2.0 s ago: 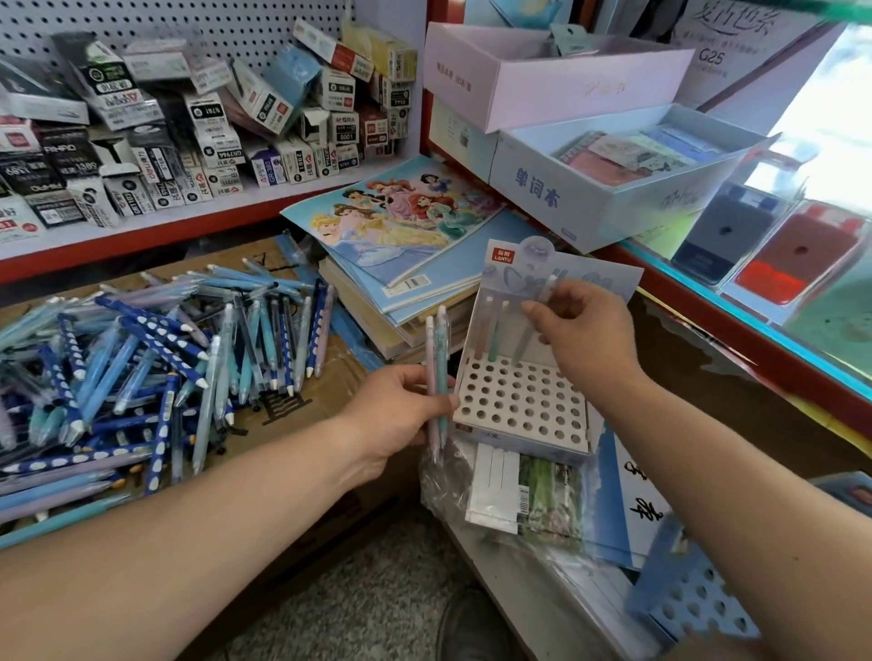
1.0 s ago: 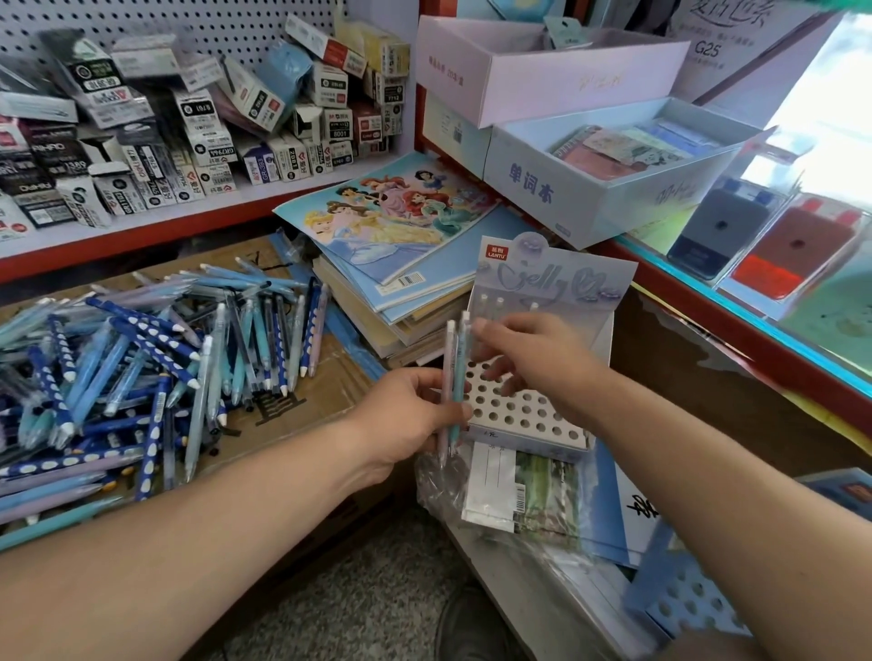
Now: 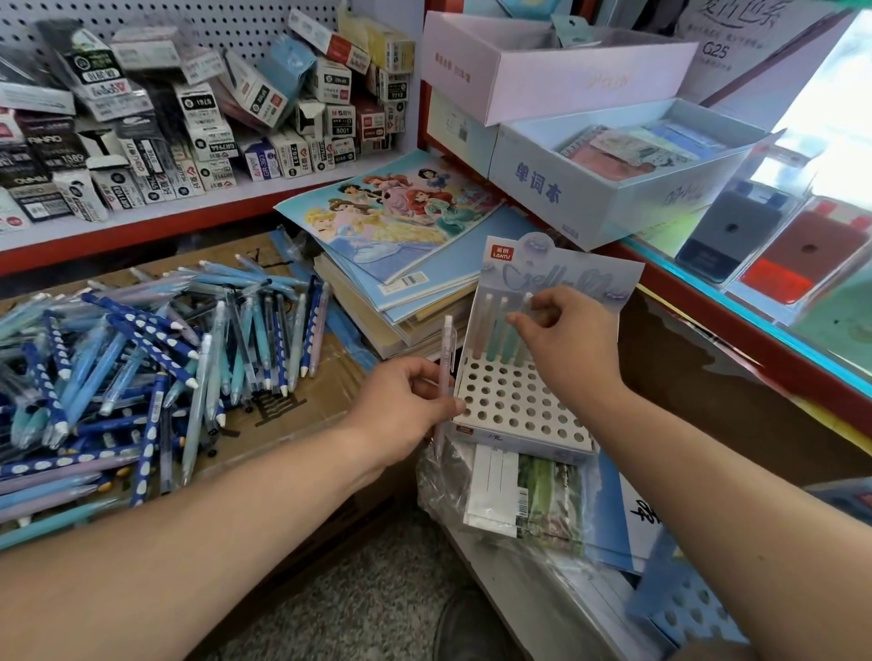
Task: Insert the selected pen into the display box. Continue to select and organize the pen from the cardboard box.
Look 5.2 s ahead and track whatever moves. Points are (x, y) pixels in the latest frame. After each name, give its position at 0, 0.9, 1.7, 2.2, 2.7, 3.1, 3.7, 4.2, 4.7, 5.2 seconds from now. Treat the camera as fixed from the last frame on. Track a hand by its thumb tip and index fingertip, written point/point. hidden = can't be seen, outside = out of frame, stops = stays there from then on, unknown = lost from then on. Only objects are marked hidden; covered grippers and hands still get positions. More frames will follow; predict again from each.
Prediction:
translucent pink gel pen: (444, 384) (451, 392) (572, 295) (553, 330) (543, 338) (540, 336) stops
dark blue spotted pencil: (149, 442) (149, 442) (149, 442) (149, 442) (149, 442) (149, 442) (149, 442) (149, 442) (149, 442) (138, 462)
left hand: (465, 406)/(456, 384) (467, 413)/(463, 391) (481, 391)/(475, 358) (473, 419)/(469, 354) (469, 417)/(465, 344) (455, 377)/(438, 332) (90, 432)/(45, 387) (38, 489)/(14, 430) (26, 460)/(16, 423) outside/(18, 430)
right hand: (516, 307)/(529, 296) (520, 284)/(522, 297) (567, 268)/(569, 270) (549, 305)/(555, 305) (532, 327)/(541, 327) (479, 358)/(488, 365) (176, 428)/(188, 377) (148, 366)/(184, 360) (139, 350)/(159, 370) (65, 462)/(112, 482)

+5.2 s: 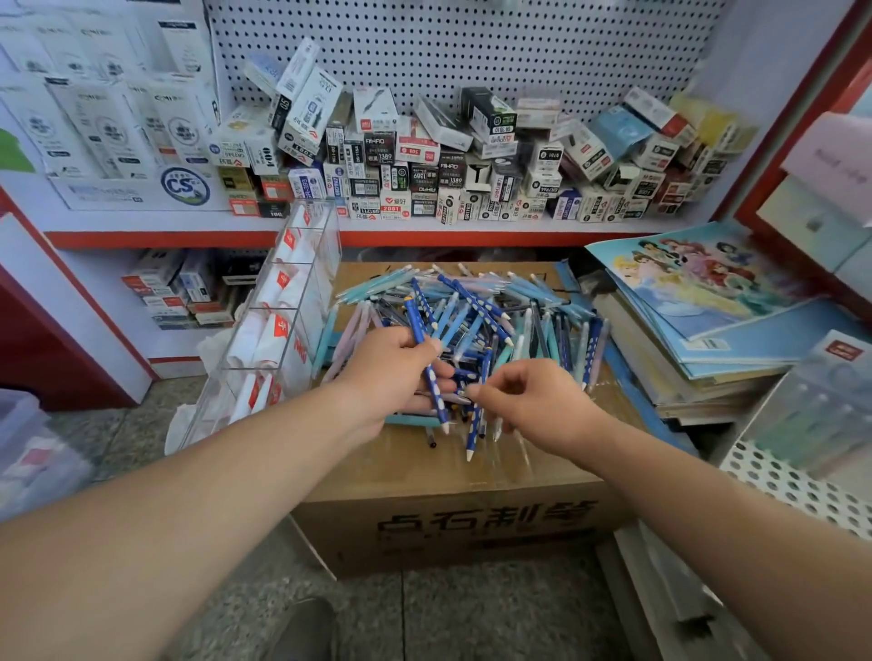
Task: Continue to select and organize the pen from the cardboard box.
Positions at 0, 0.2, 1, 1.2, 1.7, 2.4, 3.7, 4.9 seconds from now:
dark blue spotted pencil: (428, 365) (413, 396) (424, 404) (428, 404) (433, 405) (429, 394) (416, 374) (419, 364)
dark blue spotted pencil: (478, 405) (478, 404) (483, 400) (485, 400) (482, 404) (437, 390) (426, 370) (430, 361)
dark blue spotted pencil: hidden hidden (475, 315) (475, 315) (475, 315) (473, 314) (431, 357) (438, 356)
dark blue spotted pencil: hidden hidden hidden hidden hidden hidden (476, 298) (446, 351)
left hand: (434, 344)/(441, 355) (428, 373)/(428, 380) (437, 412)/(441, 394) (440, 411)/(445, 395) (445, 410)/(449, 396) (447, 378)/(452, 376) (436, 363)/(437, 349) (451, 362)/(447, 351)
right hand: (468, 386)/(483, 412) (476, 410)/(488, 420) (465, 403)/(495, 401) (486, 401)/(503, 408) (469, 408)/(495, 409) (476, 331)/(483, 348) (509, 296)/(510, 296) (457, 406)/(472, 408)

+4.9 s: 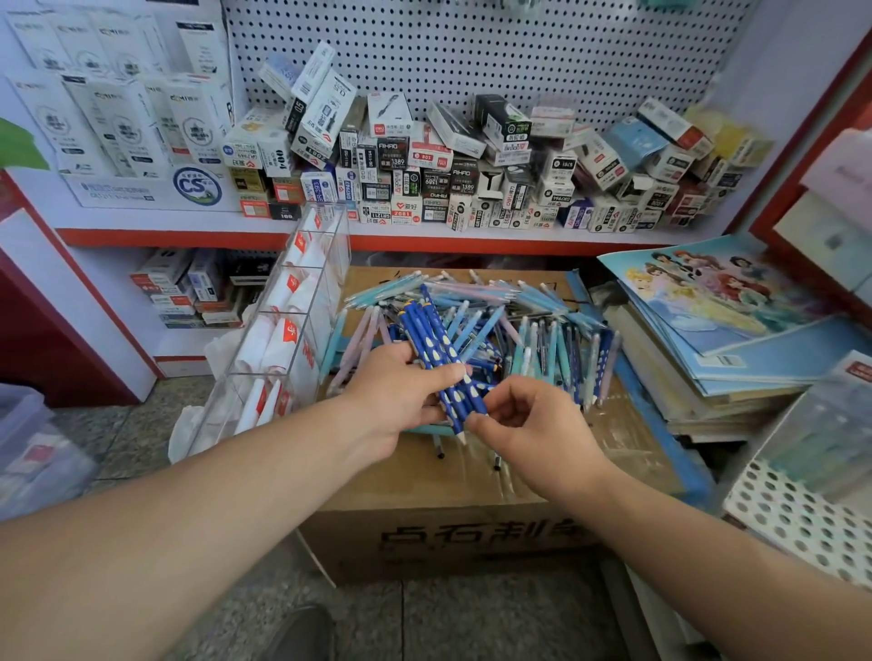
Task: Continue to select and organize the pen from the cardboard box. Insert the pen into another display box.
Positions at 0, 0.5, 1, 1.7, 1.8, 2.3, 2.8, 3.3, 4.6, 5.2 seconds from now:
dark blue spotted pencil: (429, 373) (403, 403) (399, 413) (417, 409) (432, 405) (710, 450) outside outside outside outside
dark blue spotted pencil: (439, 369) (412, 393) (408, 406) (427, 401) (441, 398) (728, 443) outside outside outside outside
dark blue spotted pencil: (448, 365) (421, 390) (416, 402) (435, 397) (450, 394) (745, 443) outside outside outside outside
dark blue spotted pencil: (456, 361) (429, 389) (424, 403) (444, 400) (459, 397) (764, 451) outside outside outside outside
dark blue spotted pencil: hidden (431, 314) (427, 315) (468, 340) (488, 343) outside hidden outside outside outside
left hand: (462, 372)/(457, 361) (433, 401)/(428, 387) (431, 410)/(425, 396) (450, 407)/(443, 390) (464, 404)/(458, 388) (753, 466)/(749, 448) outside outside outside outside
right hand: (467, 418)/(483, 421) (492, 373)/(487, 384) (433, 348)/(458, 356) (488, 367)/(487, 376) (502, 385)/(508, 393) (868, 530)/(865, 505) outside outside outside outside

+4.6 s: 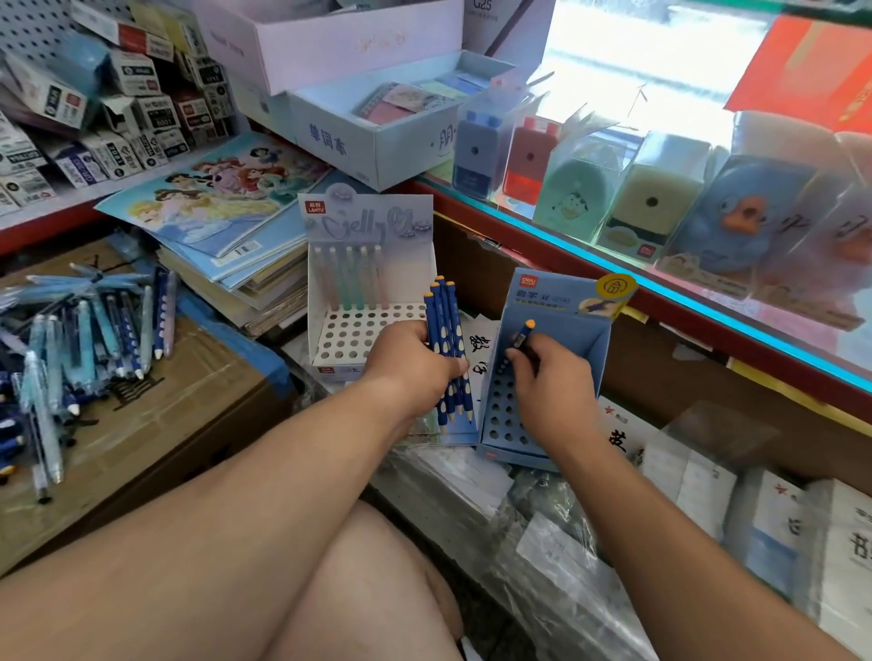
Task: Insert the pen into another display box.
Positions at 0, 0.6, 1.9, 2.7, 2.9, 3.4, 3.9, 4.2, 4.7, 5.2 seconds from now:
dark blue spotted pencil: (436, 357) (449, 351) (448, 361) (448, 363) (441, 361) (440, 361) (450, 361) (463, 371) (444, 366) (449, 371)
dark blue spotted pencil: (444, 350) (456, 339) (454, 348) (451, 350) (444, 349) (443, 347) (453, 348) (469, 357) (449, 355) (454, 358)
dark blue spotted pencil: (452, 345) (463, 331) (459, 341) (455, 344) (448, 341) (447, 341) (456, 340) (473, 348) (514, 309) (498, 316)
dark blue spotted pencil: (461, 349) (467, 332) (519, 319) (498, 310) (483, 312) (474, 318) stops
dark blue spotted pencil: (515, 346) (492, 322) (457, 306) stops
blue perforated display box: (542, 375) (542, 375) (542, 375) (542, 375) (542, 375) (509, 351) stops
left hand: (466, 364)/(461, 349) (478, 354)/(473, 336) (473, 369)/(471, 351) (474, 371)/(472, 352) (466, 369)/(461, 352) (463, 368)/(459, 352) (474, 368)/(471, 348) (486, 383)/(490, 362) (470, 375)/(465, 352) (474, 378)/(465, 354)
right hand: (515, 348)/(515, 353) (494, 333)/(500, 346) (531, 316)/(527, 316) (511, 308)/(513, 302) (497, 313)/(496, 301) (485, 322)/(484, 311) (493, 318)/(500, 313) (479, 340)/(471, 333) (526, 306)/(521, 305) (505, 311)/(507, 315)

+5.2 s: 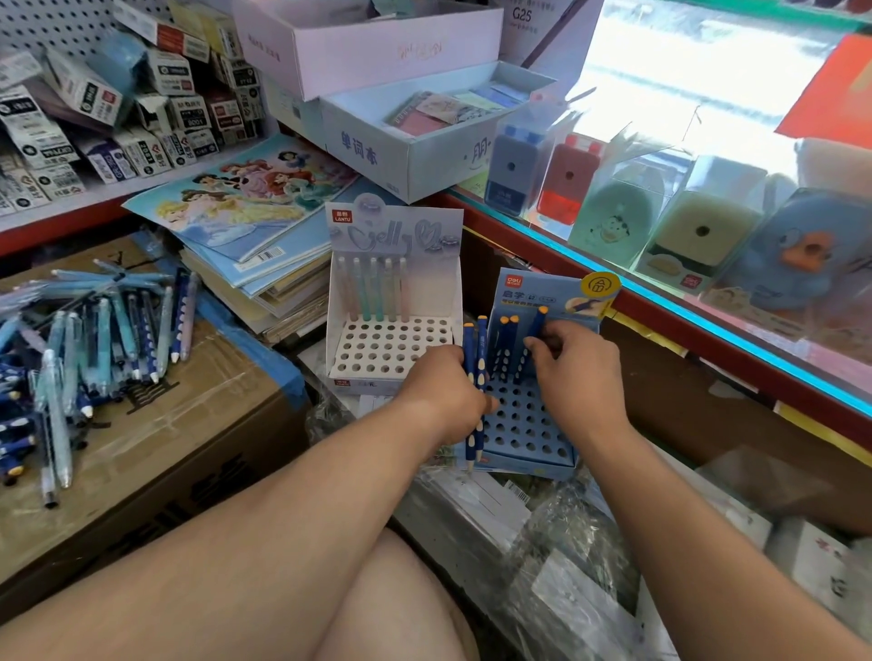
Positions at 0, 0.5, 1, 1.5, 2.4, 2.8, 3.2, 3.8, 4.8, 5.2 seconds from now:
dark blue spotted pencil: (470, 394) (469, 396) (477, 397) (476, 394) (477, 386) (500, 401) (568, 343) (570, 347) (562, 352) (558, 356)
dark blue spotted pencil: (481, 386) (481, 386) (491, 384) (567, 345) (542, 355) stops
left hand: (497, 403)/(488, 377) (497, 405)/(489, 378) (502, 412)/(501, 384) (503, 399)/(494, 376) (503, 394)/(485, 375) (531, 404)/(506, 379) (506, 375)/(488, 366) (476, 407)/(477, 377) stops
right hand: (532, 334)/(534, 338) (524, 345)/(536, 350) (525, 331)/(530, 343) (576, 320)/(578, 320) (540, 339)/(552, 350) (521, 338)/(515, 353) (577, 325)/(575, 324) (575, 333)/(575, 329) (558, 337)/(570, 341) (559, 333)/(567, 335)

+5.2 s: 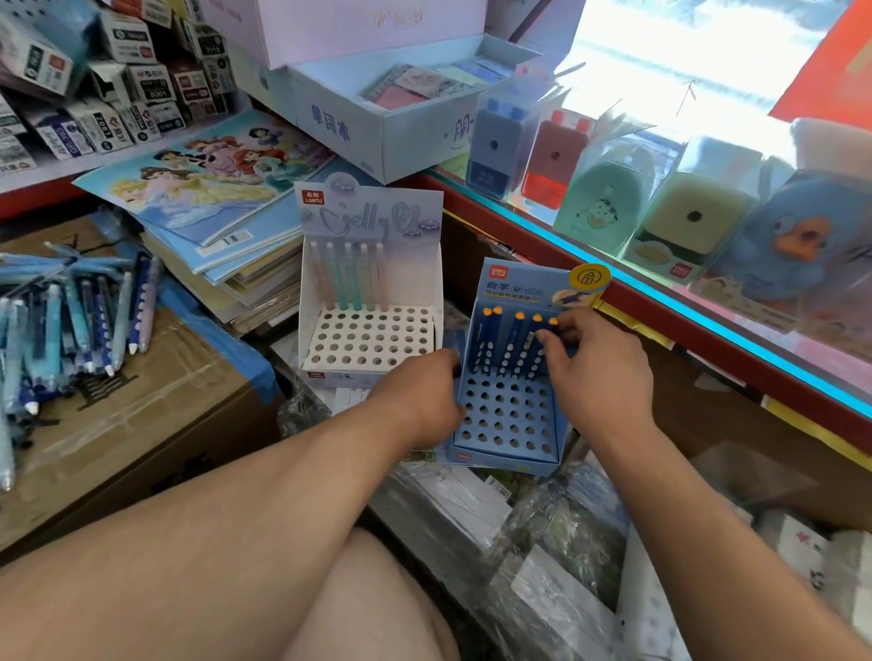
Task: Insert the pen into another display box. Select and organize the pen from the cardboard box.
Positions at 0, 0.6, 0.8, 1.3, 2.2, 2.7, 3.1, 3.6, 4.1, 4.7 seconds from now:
dark blue spotted pencil: (541, 349) (529, 356) (524, 359) hidden hidden hidden hidden hidden hidden hidden
translucent grey gel pen: outside outside outside outside (3, 415) outside outside outside outside outside
left hand: (461, 402)/(460, 367) (427, 358)/(410, 338) (270, 337)/(248, 312) outside outside outside outside outside outside outside
right hand: (543, 324)/(551, 326) (476, 348)/(482, 353) (324, 380)/(333, 336) outside outside/(14, 424) outside outside outside outside outside/(10, 368)

